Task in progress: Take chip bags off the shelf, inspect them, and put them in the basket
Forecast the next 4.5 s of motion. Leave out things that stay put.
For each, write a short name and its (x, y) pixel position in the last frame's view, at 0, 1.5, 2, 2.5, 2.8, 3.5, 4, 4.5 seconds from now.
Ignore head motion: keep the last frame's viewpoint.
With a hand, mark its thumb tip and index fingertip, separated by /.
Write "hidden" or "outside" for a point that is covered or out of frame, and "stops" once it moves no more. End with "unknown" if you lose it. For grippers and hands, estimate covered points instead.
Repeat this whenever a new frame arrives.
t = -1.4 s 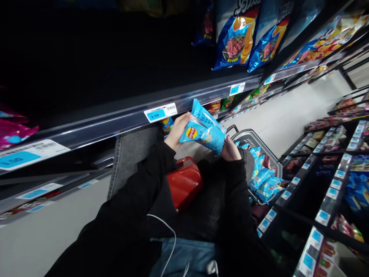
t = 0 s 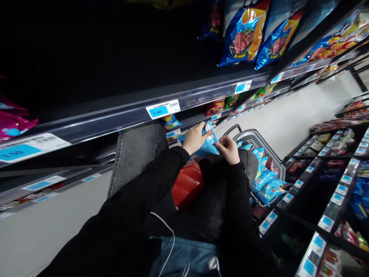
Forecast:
light blue chip bag: (208, 142) (212, 142) (214, 144) (215, 144) (214, 145) (215, 142) (220, 141) (223, 143)
left hand: (213, 131)/(208, 129) (215, 134)/(211, 124) (217, 141)/(220, 134) (215, 140)/(220, 134) (215, 137)/(218, 133) (216, 140)/(219, 138) (215, 147)/(223, 131) (211, 141)/(218, 131)
right hand: (214, 143)/(220, 143) (217, 140)/(217, 142) (222, 140)/(220, 138) (223, 141)/(220, 138) (220, 141)/(220, 140) (219, 140)/(219, 141) (236, 134)/(233, 136) (240, 135)/(240, 138)

